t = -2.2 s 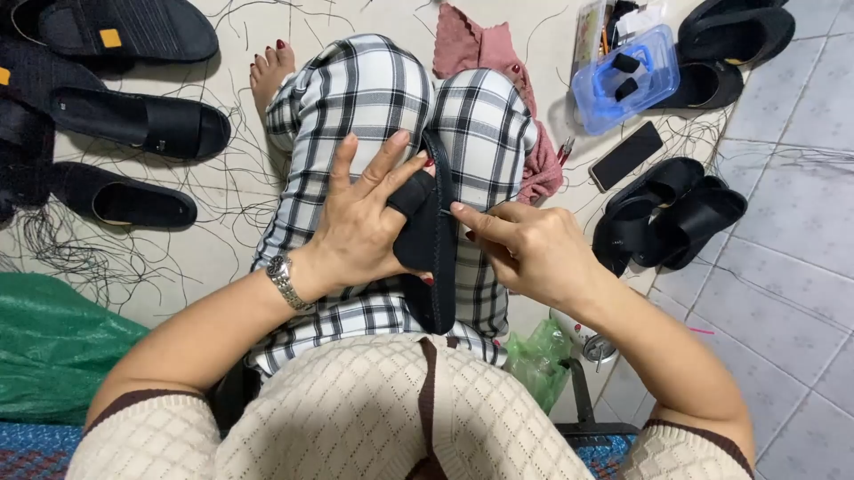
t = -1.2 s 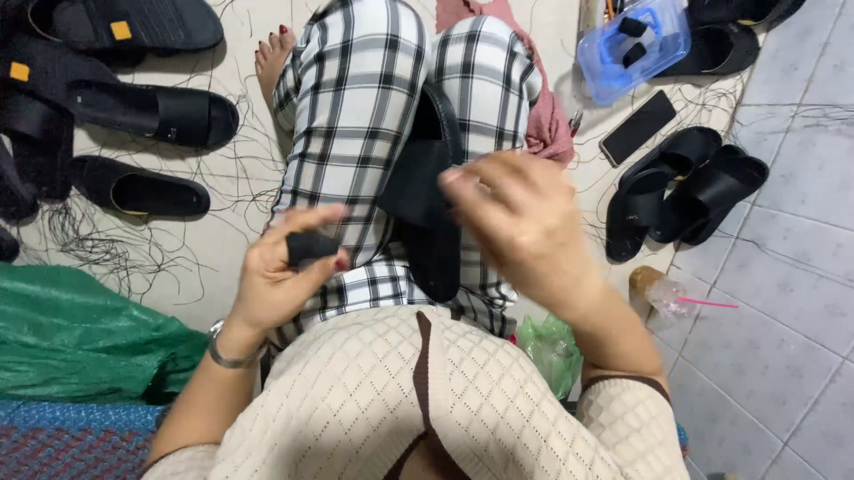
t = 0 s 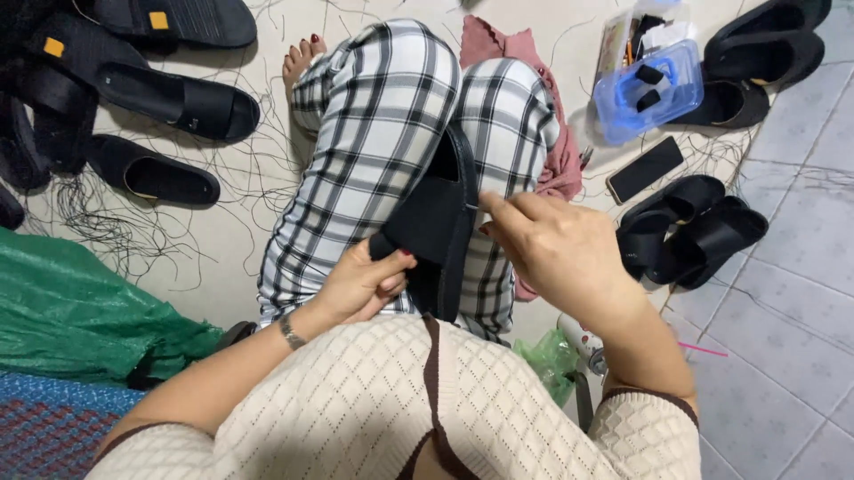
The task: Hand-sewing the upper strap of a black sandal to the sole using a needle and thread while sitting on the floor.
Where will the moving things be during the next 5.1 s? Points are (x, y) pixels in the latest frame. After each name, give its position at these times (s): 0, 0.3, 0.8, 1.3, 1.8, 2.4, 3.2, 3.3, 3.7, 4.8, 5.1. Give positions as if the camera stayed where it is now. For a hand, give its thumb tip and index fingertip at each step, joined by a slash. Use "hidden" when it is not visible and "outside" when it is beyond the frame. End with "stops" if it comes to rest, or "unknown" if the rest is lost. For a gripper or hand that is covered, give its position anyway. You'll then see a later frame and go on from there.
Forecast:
black slide sandal: (435, 224) (435, 206) (442, 197) (436, 207) stops
wooden-handled sewing awl: (507, 220) (537, 216) (520, 191) (614, 261) (573, 233) (576, 220) (535, 192) (599, 173) (535, 233) (571, 195) (552, 191)
black sewing thread: hidden (407, 271) (455, 243) (501, 216) (504, 216) (499, 203) (497, 179) (496, 180) (491, 190) (504, 191) (489, 188)
left hand: (412, 250)/(407, 246) (393, 270)/(392, 259) (422, 234)/(406, 219) (386, 264)/(392, 258) (348, 231)/(341, 205) (343, 240)/(329, 221) (318, 224)/(311, 197) (310, 226)/(301, 198) (391, 252)/(397, 223) (391, 260)/(360, 263) (373, 281)/(350, 308)
right hand: (495, 220)/(487, 197) (433, 272)/(425, 235) (507, 188)/(501, 189) (603, 271)/(592, 243) (535, 243)/(533, 235) (549, 214)/(549, 189) (532, 159)/(521, 150) (616, 148)/(610, 140) (494, 221)/(507, 173) (527, 177)/(525, 186) (513, 164)/(513, 178)

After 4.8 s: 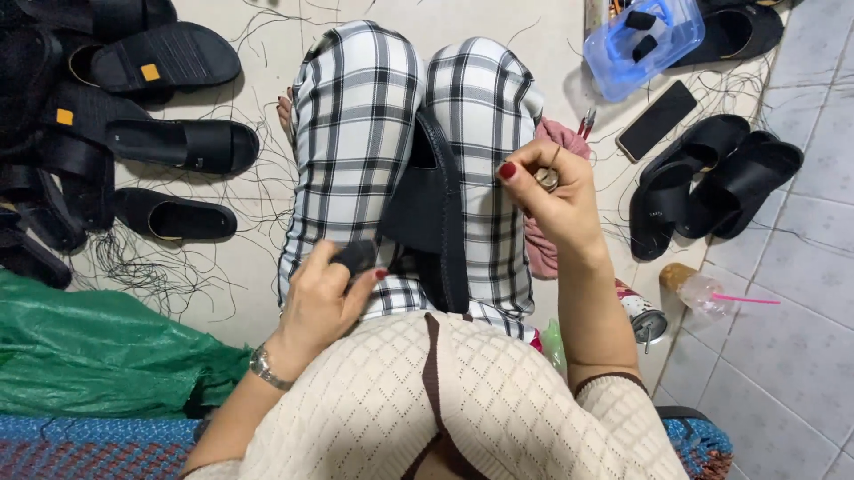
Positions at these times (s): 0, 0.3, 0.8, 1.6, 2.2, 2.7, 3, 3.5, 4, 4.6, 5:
black slide sandal: (427, 211) (427, 211) (421, 222) (445, 219) (447, 209) (447, 209) (447, 209) (447, 209) (447, 209) (438, 220) (441, 210)
wooden-handled sewing awl: (546, 179) (524, 177) (434, 156) (488, 173) (506, 240) (514, 217) (514, 204) hidden hidden (525, 223) (523, 209)
left hand: (385, 272)/(358, 279) (374, 295)/(358, 324) (342, 216)/(319, 219) (280, 137)/(301, 116) (70, 127)/outside (102, 357)/outside outside/(316, 407) (315, 171)/(333, 105) (328, 137)/(332, 104) (433, 150)/(420, 134) (445, 145)/(424, 129)
right hand: (502, 168)/(503, 177) (486, 157)/(489, 171) (417, 144)/(424, 113) (464, 157)/(460, 120) (470, 241)/(466, 195) (485, 215)/(476, 202) (484, 207)/(477, 190) (602, 243)/(604, 231) (578, 230)/(576, 222) (513, 233)/(484, 196) (520, 220)/(485, 184)

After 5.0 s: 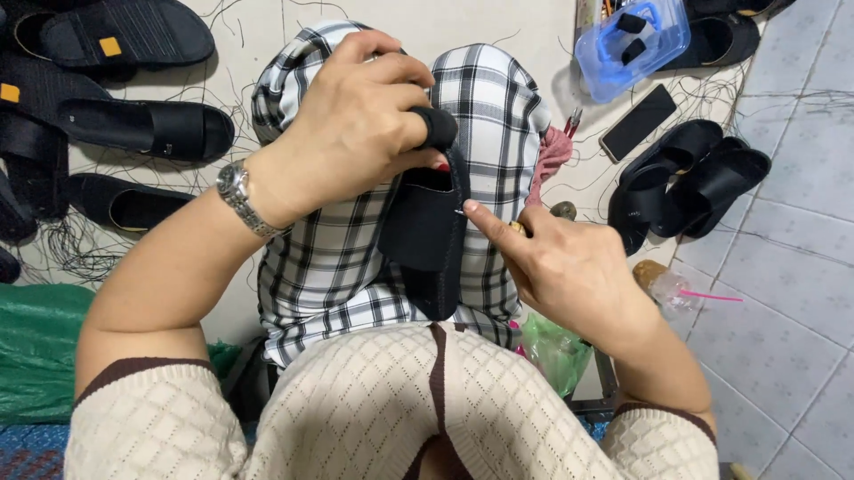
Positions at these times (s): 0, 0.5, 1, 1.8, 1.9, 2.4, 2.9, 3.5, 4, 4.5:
wooden-handled sewing awl: (514, 228) (504, 242) (491, 235) (488, 241) (475, 244) (467, 248) (461, 245) (537, 272) (521, 270) (518, 258)
black sewing thread: hidden hidden hidden hidden hidden hidden (424, 193) (491, 243) (484, 245) (492, 239)
left hand: (433, 155)/(411, 136) (442, 154)/(417, 140) (440, 146)/(414, 131) (435, 150)/(408, 133) (435, 152)/(410, 136) (378, 203)/(360, 201) (402, 197)/(391, 196) (375, 184)/(398, 159) (390, 206)/(398, 174) (240, 138)/(207, 147)
right hand: (510, 239)/(475, 200) (525, 252)/(477, 195) (494, 250)/(471, 202) (481, 264)/(465, 210) (474, 259)/(463, 213) (454, 245)/(460, 222) (448, 243)/(454, 217) (530, 292)/(521, 270) (520, 268)/(501, 227) (835, 260)/(829, 263)

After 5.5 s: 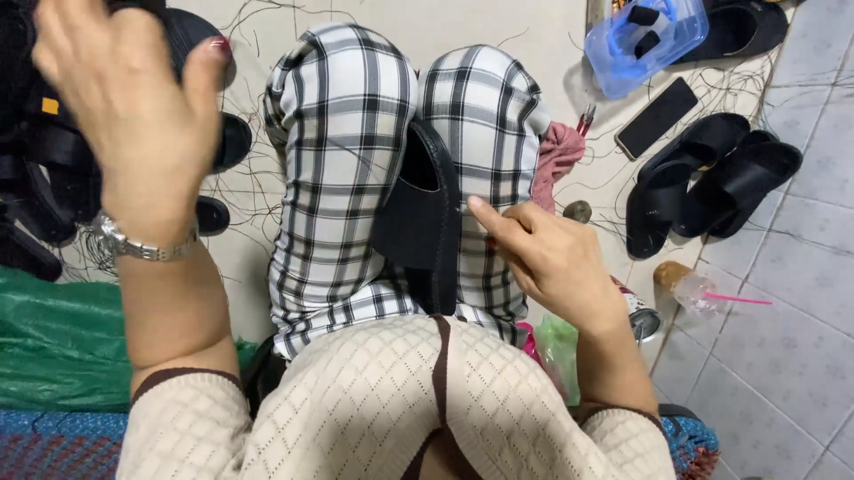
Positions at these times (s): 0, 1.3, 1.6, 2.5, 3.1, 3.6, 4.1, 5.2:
wooden-handled sewing awl: (507, 224) (489, 227) (463, 211) (460, 235) (542, 266) (519, 255) hidden (503, 223)
black sewing thread: (360, 153) hidden hidden (421, 195) (478, 230) (475, 231) (346, 175) hidden
left hand: (248, 60)/(198, 74) (427, 161)/(406, 140) (423, 155)/(396, 136) (404, 216)/(384, 218) (420, 222)/(396, 132) (391, 205)/(393, 186) (145, 93)/(127, 92) (314, 117)/(285, 142)
right hand: (499, 239)/(473, 200) (487, 240)/(460, 208) (451, 218)/(453, 195) (446, 236)/(450, 217) (509, 269)/(508, 251) (517, 246)/(493, 222) unknown

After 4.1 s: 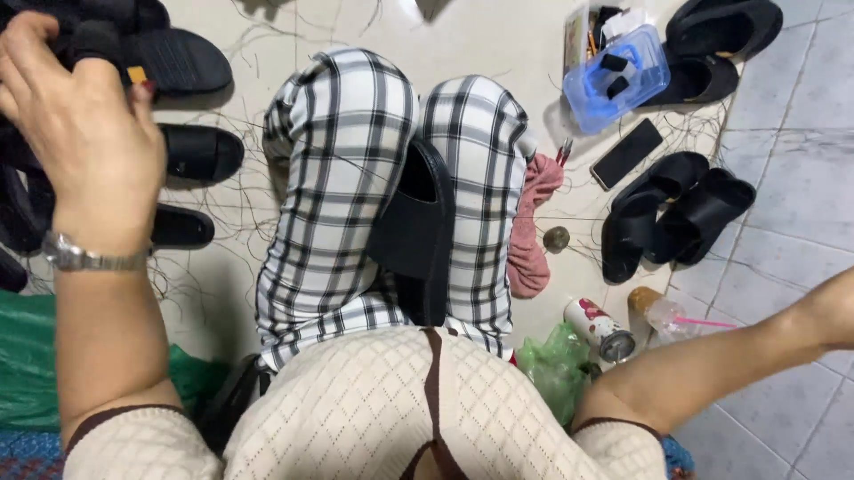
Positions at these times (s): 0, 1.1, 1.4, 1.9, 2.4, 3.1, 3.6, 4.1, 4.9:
wooden-handled sewing awl: hidden (502, 234) (503, 228) (505, 223) (482, 229) (461, 242) (461, 246) (532, 261) (557, 281)
black sewing thread: (347, 183) hidden hidden hidden hidden hidden (427, 212) (468, 237) (482, 255)
left hand: (151, 89)/(133, 86) (325, 123)/(294, 145) (403, 163)/(397, 115) (433, 174)/(414, 154) (432, 163)/(411, 146) (391, 196)/(359, 210) (402, 221)/(384, 223) (383, 191)/(393, 168) (368, 178)/(375, 171)

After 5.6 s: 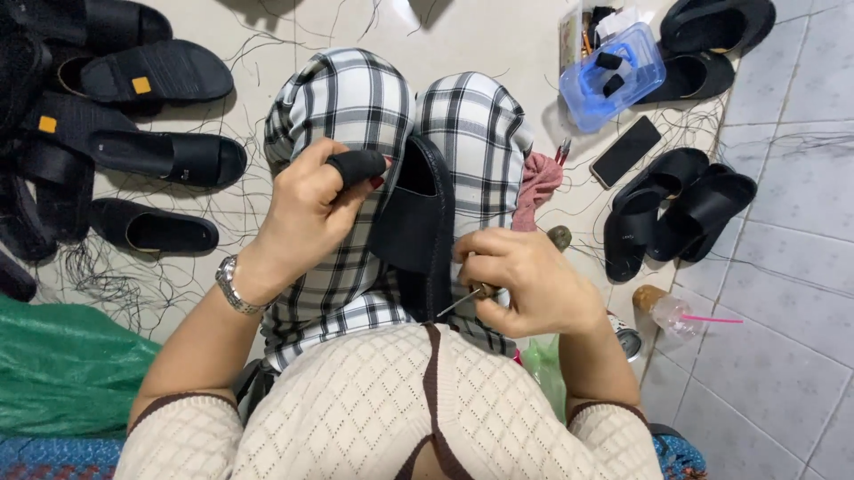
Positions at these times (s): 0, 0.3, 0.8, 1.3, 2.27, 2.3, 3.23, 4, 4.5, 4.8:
black slide sandal: (415, 229) (415, 229) (415, 229) (418, 234) (425, 243) (430, 246) (414, 223) stops
wooden-handled sewing awl: (483, 289) (510, 278) (481, 251) (788, 251) (481, 211) (474, 206) (448, 186) (492, 230) (493, 222) (484, 228)
black sewing thread: (454, 240) (469, 255) (460, 234) (364, 176) hidden hidden hidden hidden hidden hidden
left hand: (369, 178)/(375, 175) (370, 179)/(372, 183) (367, 180)/(367, 185) (299, 153)/(287, 164) (382, 179)/(405, 190) (388, 211)/(401, 226) (416, 250)/(408, 266) (375, 156)/(336, 144) (424, 171)/(406, 145) (427, 169)/(406, 145)
right hand: (480, 294)/(468, 285) (491, 264)/(498, 250) (487, 234)/(472, 204) (771, 229)/(754, 236) (451, 193)/(464, 167) (447, 189)/(460, 160) (446, 180)/(431, 141) (486, 240)/(458, 205) (492, 236)/(453, 197) (479, 242)/(453, 197)

